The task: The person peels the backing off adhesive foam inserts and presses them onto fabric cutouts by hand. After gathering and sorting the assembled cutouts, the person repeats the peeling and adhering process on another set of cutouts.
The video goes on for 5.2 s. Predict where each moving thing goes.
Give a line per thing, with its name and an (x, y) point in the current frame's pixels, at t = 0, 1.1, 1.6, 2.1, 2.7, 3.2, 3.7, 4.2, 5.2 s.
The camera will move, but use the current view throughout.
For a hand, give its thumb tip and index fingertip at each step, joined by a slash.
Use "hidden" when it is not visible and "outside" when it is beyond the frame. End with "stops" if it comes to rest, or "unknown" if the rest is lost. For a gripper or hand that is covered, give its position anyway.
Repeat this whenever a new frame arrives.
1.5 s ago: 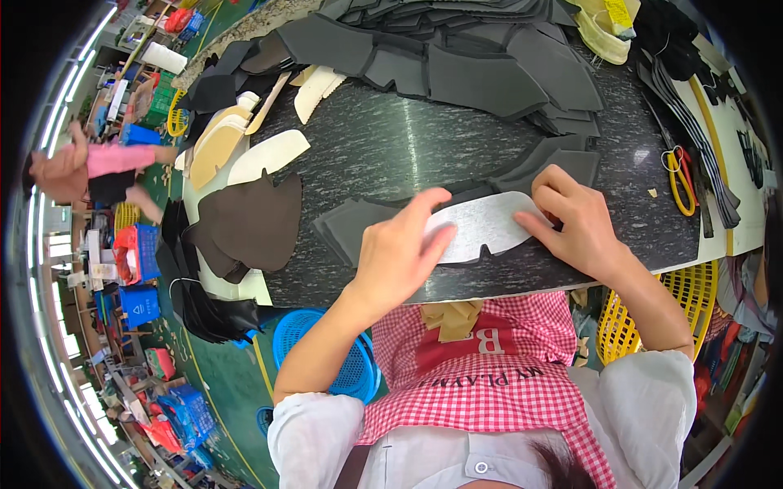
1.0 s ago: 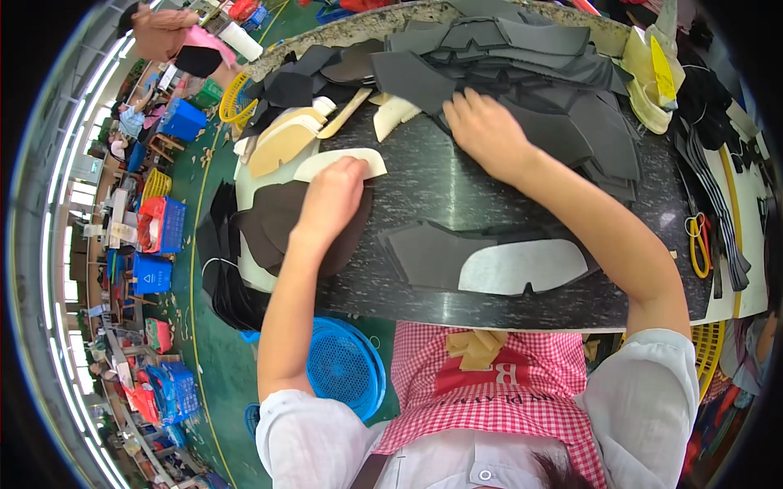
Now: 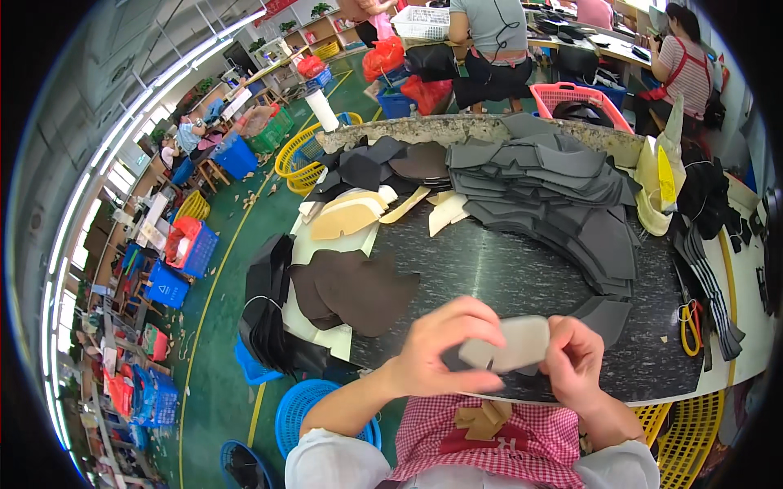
white notched foam insert: (505, 344) (548, 347) (543, 338) (682, 254) hidden hidden hidden hidden hidden
small stack of grey fabric cutouts: (518, 317) (518, 317) (518, 317) (666, 233) hidden hidden hidden hidden hidden
grey fabric cutout: (569, 320) (569, 320) (569, 320) (664, 224) hidden hidden hidden hidden hidden
dark bundle of assembled cutouts: (707, 281) (707, 281) (707, 281) (707, 281) (729, 260) (447, 387) (311, 444) hidden hidden
grey fabric cutout: hidden hidden hidden hidden hidden hidden (536, 168) (505, 337) (508, 342)
white notched foam insert: hidden hidden hidden hidden hidden hidden hidden (342, 209) (470, 284)
left hand: (506, 379)/(508, 350) (507, 368)/(513, 324) (491, 364)/(497, 349) (446, 322)/(439, 328) (537, 351)/(559, 329) (409, 423)/(407, 369) (298, 457)/(280, 457) (362, 231)/(355, 206) (481, 306)/(496, 254)
right hand: (531, 356)/(538, 364) (578, 356)/(591, 354) (564, 359)/(574, 336) (684, 295)/(681, 250) (735, 268)/(744, 239) (489, 356)/(475, 310) (531, 151)/(523, 129) (525, 368)/(513, 339) (494, 301)/(495, 305)

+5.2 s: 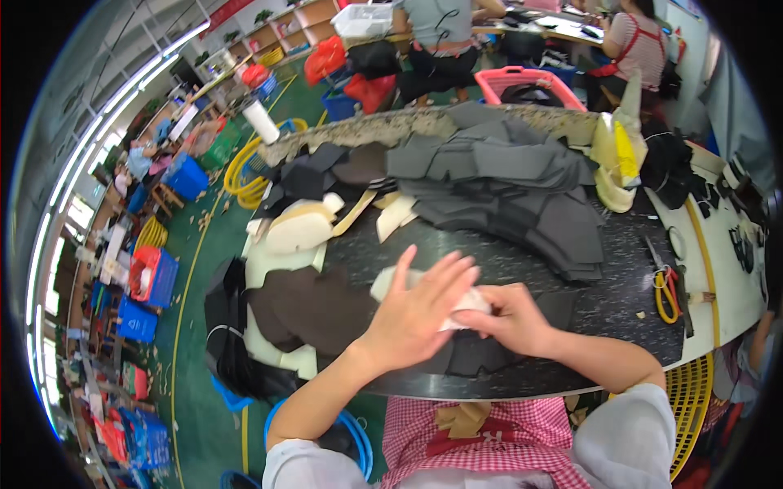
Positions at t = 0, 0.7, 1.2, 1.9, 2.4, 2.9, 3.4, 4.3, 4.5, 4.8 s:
white notched foam insert: (431, 297) (461, 319) (475, 334) (541, 300) (485, 343) (485, 429) (432, 389) (431, 428) (383, 411) (467, 419)
left hand: (445, 318)/(454, 266) (463, 344)/(468, 288) (467, 355)/(493, 308) (412, 293)/(401, 242) (453, 351)/(461, 347) (489, 456)/(476, 421) (355, 382)/(397, 360) (367, 457)/(409, 410) (270, 408)/(324, 384) (472, 441)/(478, 401)
right hand: (458, 312)/(460, 315) (483, 308)/(483, 335) (491, 335)/(503, 345) (564, 319)/(564, 333) (515, 376)/(519, 378) (499, 445)/(497, 422) (447, 424)/(449, 418) (467, 438)/(459, 411) (450, 451)/(439, 438) (484, 435)/(492, 422)

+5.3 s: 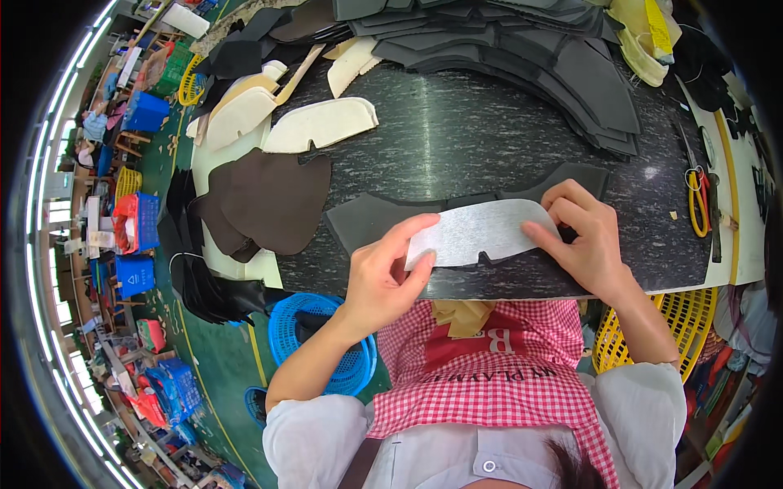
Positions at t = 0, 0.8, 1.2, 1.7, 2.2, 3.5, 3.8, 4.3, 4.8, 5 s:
white notched foam insert: (480, 232) (440, 252) stops
grey fabric cutout: hidden outside (489, 188) (486, 204) (486, 204) (486, 204) (486, 204) (486, 204) (486, 204) hidden
white notched foam insert: (319, 125) (319, 125) (310, 123) (306, 112) (346, 64) (495, 315) (505, 220) (459, 239) stops
grey fabric cutout: hidden hidden hidden hidden hidden outside outside outside (474, 151) (496, 195)
white notched foam insert: hidden hidden hidden hidden hidden (325, 120) (325, 120) (330, 119) (291, 124) (323, 117)
left hand: (427, 256)/(429, 215) (444, 214)/(441, 168) (354, 138)/(358, 115) (328, 120)/(333, 92) (339, 128)/(332, 105) (489, 337)/(491, 283) (467, 225)/(467, 172) (352, 141)/(343, 106) (350, 130)/(353, 120) (341, 110)/(346, 111)
right hand: (529, 228)/(551, 225) (441, 9)/outside (521, 216)/(499, 197) (374, 152)/(374, 132) (443, 82)/(466, 112) (528, 320)/(540, 319) (552, 231)/(576, 238) (509, 83)/(525, 66) (526, 178)/(501, 154) (501, 240)/(494, 208)

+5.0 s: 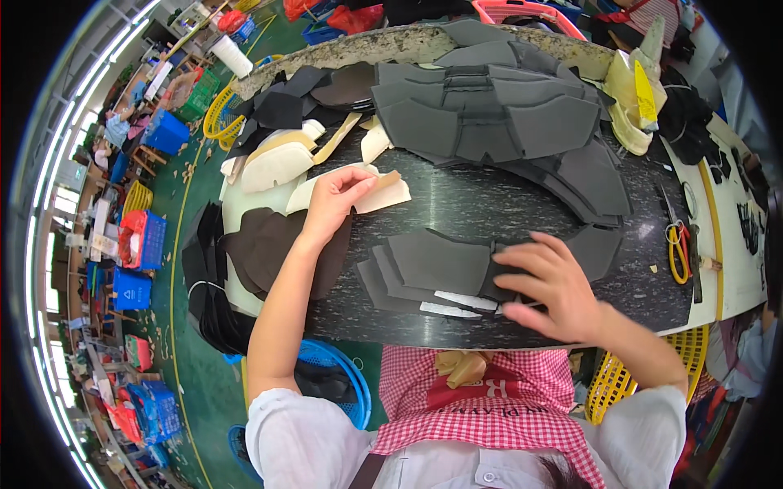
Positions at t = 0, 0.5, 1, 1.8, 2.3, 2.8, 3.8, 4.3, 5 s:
grey fabric cutout: (502, 267) (518, 264) (518, 264) (518, 264) (518, 264) (518, 264) hidden hidden hidden
white notched foam insert: (361, 187) (393, 213) (464, 273) (527, 322) (392, 318) (523, 280) (500, 253) stops
grey fabric cutout: hidden hidden hidden (492, 103) (492, 103) (492, 103) (469, 250) (515, 274) (515, 274)
white notched foam insert: hidden hidden hidden (344, 223) (344, 223) (344, 223) (325, 200) (475, 292) (380, 325)
left hand: (373, 182)/(377, 183) (228, 158)/(223, 139) (434, 302)/(442, 225) (521, 361)/(509, 322) (316, 260)/(344, 253) (480, 295)/(478, 247) (334, 221)/(340, 199) (439, 355)/(439, 288) (391, 382)/(393, 323)
right hand: (503, 303)/(499, 277) (369, 165)/(362, 194) (463, 279)/(463, 293) (512, 339)/(525, 342) (513, 402)/(514, 392) (562, 292)/(577, 296) (523, 265)/(499, 238) (498, 312)/(504, 316) (512, 404)/(517, 385)

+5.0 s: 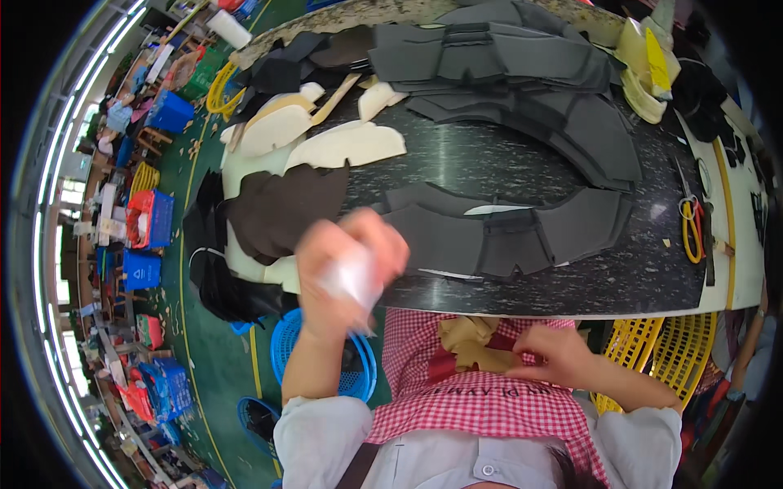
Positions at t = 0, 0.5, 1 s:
white notched foam insert: (352, 281) (514, 245) (507, 248)
left hand: (366, 347)/(370, 280) (466, 263)/(464, 215) (376, 169)/(369, 153)
right hand: (511, 377)/(518, 356) (549, 251)/(563, 246) (500, 105)/(510, 96)

